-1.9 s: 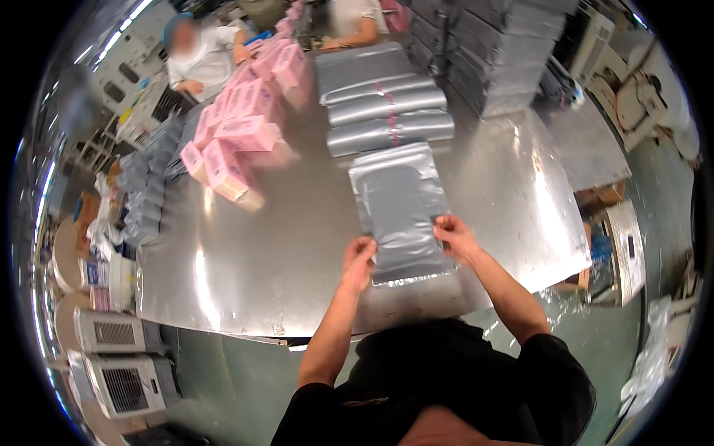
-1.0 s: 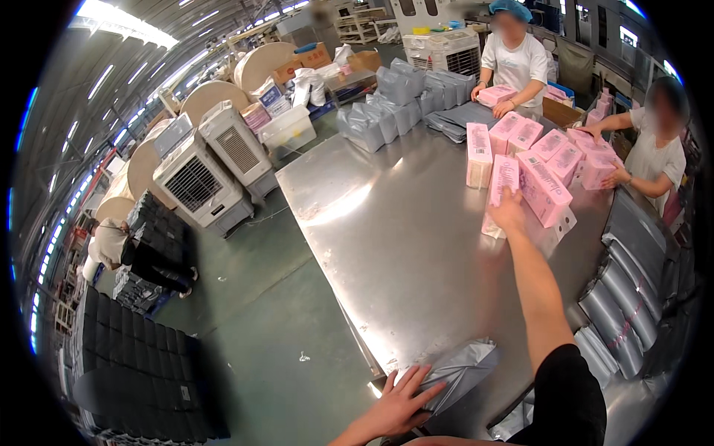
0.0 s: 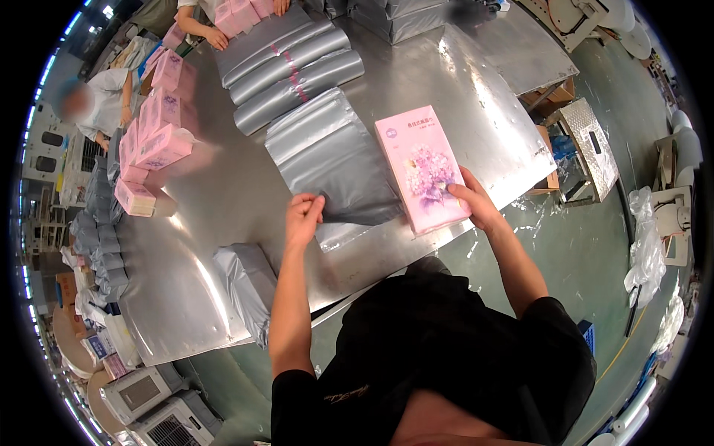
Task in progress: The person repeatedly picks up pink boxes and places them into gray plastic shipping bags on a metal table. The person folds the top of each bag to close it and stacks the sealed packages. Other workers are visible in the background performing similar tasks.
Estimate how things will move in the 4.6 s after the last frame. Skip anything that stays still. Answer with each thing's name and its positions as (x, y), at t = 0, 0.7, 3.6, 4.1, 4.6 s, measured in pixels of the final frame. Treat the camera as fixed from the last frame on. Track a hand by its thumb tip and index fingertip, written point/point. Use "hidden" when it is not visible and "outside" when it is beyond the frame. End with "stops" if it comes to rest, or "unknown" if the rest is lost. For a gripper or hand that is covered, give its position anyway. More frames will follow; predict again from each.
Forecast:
pink floral box: (423, 169) (391, 219) hidden hidden (332, 157)
gray plastic shipping bag: (332, 169) (315, 159) (315, 172) stops
left hand: (321, 201)/(320, 203) (335, 237)/(334, 220) unknown
right hand: (451, 187)/(448, 167) (422, 241)/(418, 215) unknown

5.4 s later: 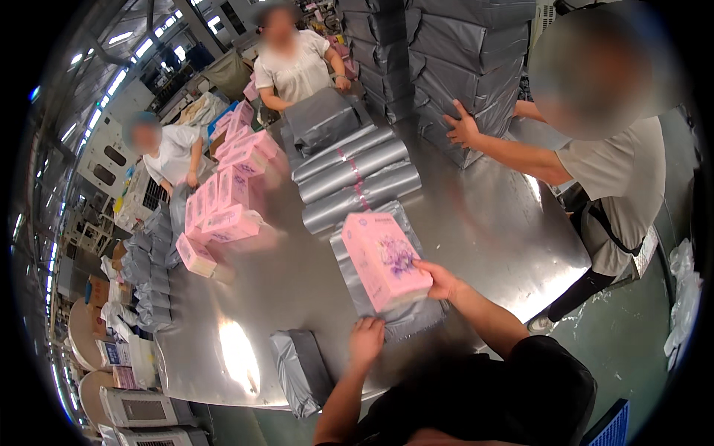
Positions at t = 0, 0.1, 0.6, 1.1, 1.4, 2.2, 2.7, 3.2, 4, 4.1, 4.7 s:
pink floral box: (386, 260) (393, 253) (431, 336) (412, 359) (409, 358) (409, 358) hidden hidden hidden hidden hidden
gray plastic shipping bag: (374, 290) (374, 290) (374, 290) (391, 266) (385, 267) (387, 264) (386, 290) (385, 286) (381, 291) (381, 291) (380, 283)
left hand: (383, 326)/(382, 322) (382, 326)/(381, 322) (380, 325)/(378, 322) (375, 319)/(374, 316) (369, 317)/(368, 314) (381, 331)/(373, 327) (386, 350)/(381, 349) (382, 352)/(382, 351) (369, 353)/(377, 340) (370, 353)/(379, 341) (367, 348)/(367, 345)
right hand: (415, 259)/(399, 263) (430, 257)/(410, 261) (459, 350)/(458, 327) (437, 382)/(440, 352) (435, 314)/(439, 301) (431, 307)/(434, 301) (440, 350)/(444, 343) (391, 352)/(387, 344) (464, 324)/(452, 316) (458, 320)/(441, 316) (432, 312)/(429, 309)

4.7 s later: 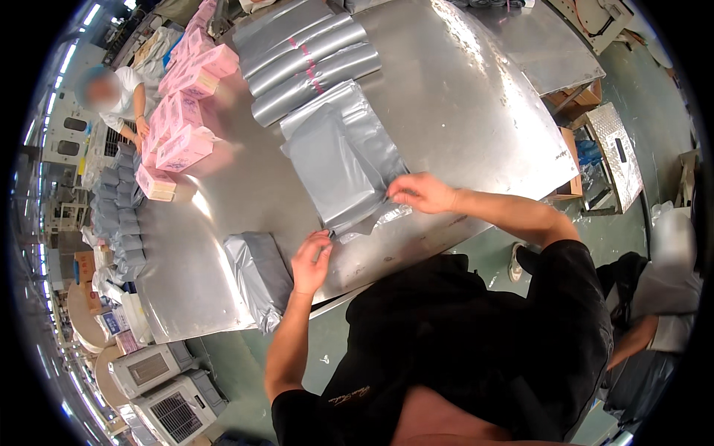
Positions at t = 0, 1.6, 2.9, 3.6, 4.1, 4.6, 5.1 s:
gray plastic shipping bag: (334, 169) (273, 259) stops
pink floral box: (185, 148) (175, 166) (421, 210) (381, 248) (378, 243) (378, 243) hidden
gray plastic shipping bag: (368, 139) (368, 139) (368, 139) (346, 151) (334, 143) (336, 146) (344, 176)
left hand: (327, 247)/(326, 243) (207, 176)/(193, 153) (328, 194)/(323, 183) (335, 211)/(333, 206) (323, 206)/(320, 204) (333, 211)/(322, 204) (356, 246)/(352, 246)
right hand: (396, 201)/(392, 198) (357, 222)/(346, 208) (442, 227)/(442, 208) (405, 267)/(410, 232) (387, 184)/(384, 177) (389, 184)/(388, 175) (413, 211)/(412, 207)

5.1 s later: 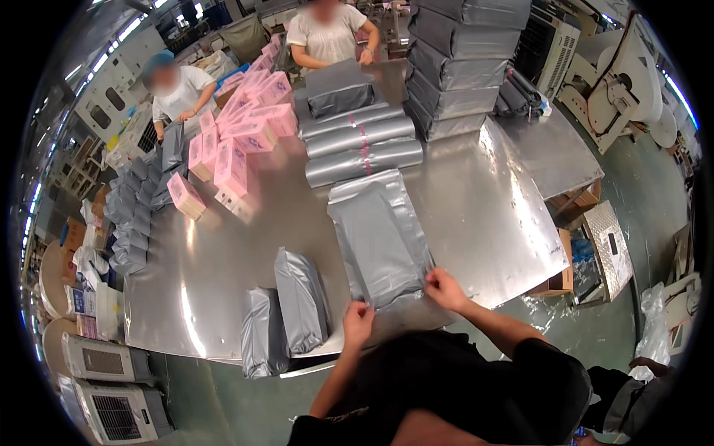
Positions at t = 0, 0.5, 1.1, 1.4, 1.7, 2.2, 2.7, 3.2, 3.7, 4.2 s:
gray plastic shipping bag: (377, 245) (377, 240) (377, 252) (379, 246) (376, 245) (360, 272) (254, 290) stops
pink floral box: (231, 166) (231, 166) (231, 166) (231, 166) (231, 166) (231, 166) (231, 166) (240, 179) (368, 246) (197, 369)
left hand: (371, 308)/(367, 307) (371, 307)/(370, 309) (359, 318)/(358, 310) (367, 311)/(376, 301) (359, 304)/(358, 300) (352, 318)/(365, 316) (260, 384)/(243, 388) (232, 352)/(210, 356) (321, 416)/(324, 417) (269, 439)/(273, 439)
right hand: (428, 285)/(428, 282) (382, 304)/(379, 297) (495, 355)/(489, 348) (442, 285)/(425, 282) (429, 274)/(426, 271) (391, 291)/(389, 261) (268, 273)/(258, 252) (238, 181)/(244, 166) (413, 280)/(404, 249) (221, 410)/(219, 406)

